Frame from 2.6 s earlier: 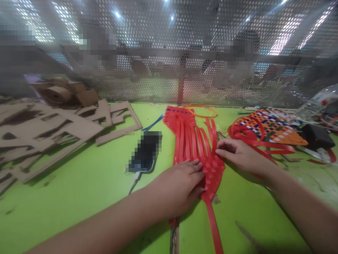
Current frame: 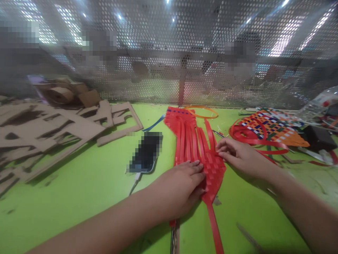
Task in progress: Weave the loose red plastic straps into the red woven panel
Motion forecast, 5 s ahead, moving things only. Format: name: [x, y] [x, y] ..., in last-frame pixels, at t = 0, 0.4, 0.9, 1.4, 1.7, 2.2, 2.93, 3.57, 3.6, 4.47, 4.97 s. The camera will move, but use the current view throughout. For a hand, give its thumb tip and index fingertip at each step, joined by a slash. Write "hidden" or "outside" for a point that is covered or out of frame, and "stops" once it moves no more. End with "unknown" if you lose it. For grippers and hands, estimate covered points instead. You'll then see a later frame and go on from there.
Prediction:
red woven strap panel: [204, 158] [204, 158] [204, 158] [212, 169] [203, 168] [202, 166] stops
left hand: [207, 190]/[208, 176] [206, 189]/[209, 177] [207, 189]/[209, 175] [209, 169]/[212, 170] [206, 149]/[206, 153] [203, 146]/[203, 140] [202, 142]/[200, 139] [203, 138]/[200, 144] [203, 138]/[200, 144] [201, 146]/[202, 151] [194, 151]/[193, 155]
right hand: [218, 154]/[217, 152] [218, 152]/[216, 153] [216, 153]/[207, 151] [212, 154]/[203, 151] [213, 154]/[205, 146] [212, 152]/[205, 147] [214, 152]/[205, 148] [215, 152]/[205, 150] [215, 152]/[206, 150] [216, 156]/[207, 151] [216, 157]/[206, 153]

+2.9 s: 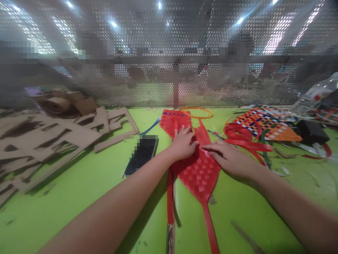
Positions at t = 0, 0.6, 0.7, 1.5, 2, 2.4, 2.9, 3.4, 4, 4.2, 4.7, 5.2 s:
left hand: [198, 142]/[196, 140] [197, 139]/[196, 144] [198, 139]/[196, 144] [197, 147]/[197, 152] [190, 151]/[189, 156] [184, 154]/[186, 157] [190, 142]/[189, 143] [193, 142]/[188, 139] [192, 143]/[190, 144] [193, 142]/[187, 145] [192, 149]/[180, 147] [187, 159]/[191, 158]
right hand: [209, 151]/[201, 148] [210, 152]/[202, 150] [210, 152]/[202, 150] [212, 156]/[203, 151] [212, 156]/[202, 153] [207, 155]/[197, 151] [198, 155]/[192, 154] [197, 153]/[198, 156] [199, 154]/[199, 156] [199, 153]/[200, 156] [200, 150]/[202, 154] [200, 155]/[197, 156]

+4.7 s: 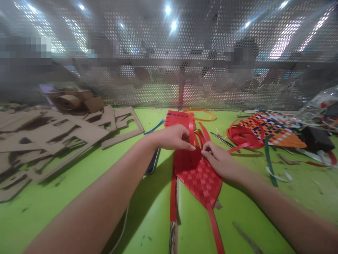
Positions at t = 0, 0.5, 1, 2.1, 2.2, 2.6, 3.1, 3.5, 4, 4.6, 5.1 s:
left hand: [196, 150]/[184, 147] [190, 160]/[194, 159] [184, 159]/[189, 160] [189, 144]/[184, 137] [190, 142]/[185, 138] [195, 143]/[184, 143] [185, 152]/[177, 149] [178, 164]/[174, 162] [193, 154]/[189, 154] [182, 146]/[178, 141] [181, 138]/[179, 130]
right hand: [203, 151]/[204, 155] [202, 156]/[200, 158] [201, 159]/[201, 158] [196, 157]/[195, 159] [196, 157]/[195, 159] [196, 156]/[196, 160] [196, 156]/[197, 160] [197, 155]/[198, 159] [197, 157]/[196, 160] [193, 165]/[184, 159] [193, 165]/[184, 158]

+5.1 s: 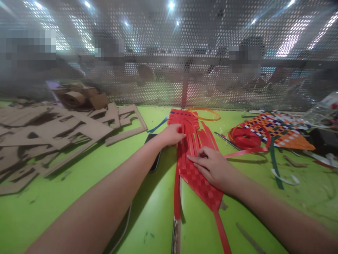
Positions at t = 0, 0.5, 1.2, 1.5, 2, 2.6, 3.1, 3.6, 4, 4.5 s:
left hand: [184, 137]/[182, 129] [187, 140]/[183, 134] [185, 141]/[184, 145] [184, 143]/[184, 146] [184, 144]/[183, 147] [185, 146]/[180, 146] [182, 153]/[185, 153] [182, 158]/[183, 157] [184, 157]/[185, 159] [178, 161]/[175, 160]

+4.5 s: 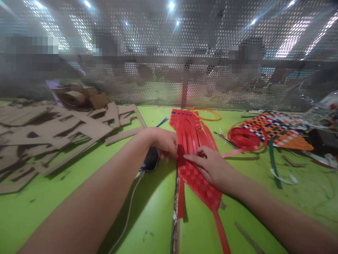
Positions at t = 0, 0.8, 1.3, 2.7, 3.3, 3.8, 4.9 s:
red woven strap panel: [196, 171] [196, 172] [195, 173] [195, 170] [196, 168] [196, 168] [200, 164]
left hand: [178, 161]/[174, 159] [183, 150]/[178, 151] [178, 157]/[176, 157] [184, 163]/[177, 168] [174, 162]/[174, 160] [179, 159]/[177, 161] [208, 193]/[188, 167]
right hand: [196, 164]/[185, 157] [196, 165]/[183, 160] [195, 163]/[186, 155] [198, 163]/[191, 153] [198, 163]/[203, 155] [198, 162]/[206, 160] [213, 199]/[209, 159]

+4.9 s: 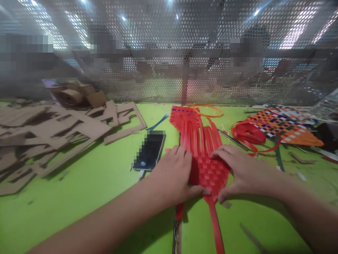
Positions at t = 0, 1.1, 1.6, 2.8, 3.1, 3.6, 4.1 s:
left hand: [211, 193]/[190, 166] [228, 222]/[207, 167] [232, 224]/[208, 165] [210, 176]/[189, 156] [210, 176]/[190, 155] [210, 177]/[191, 158] [210, 177]/[191, 160]
right hand: [216, 198]/[211, 157] [222, 183]/[217, 162] [213, 174]/[213, 158] [216, 178]/[214, 158] [223, 170]/[219, 154] [220, 171]/[215, 156] [216, 171]/[214, 158]

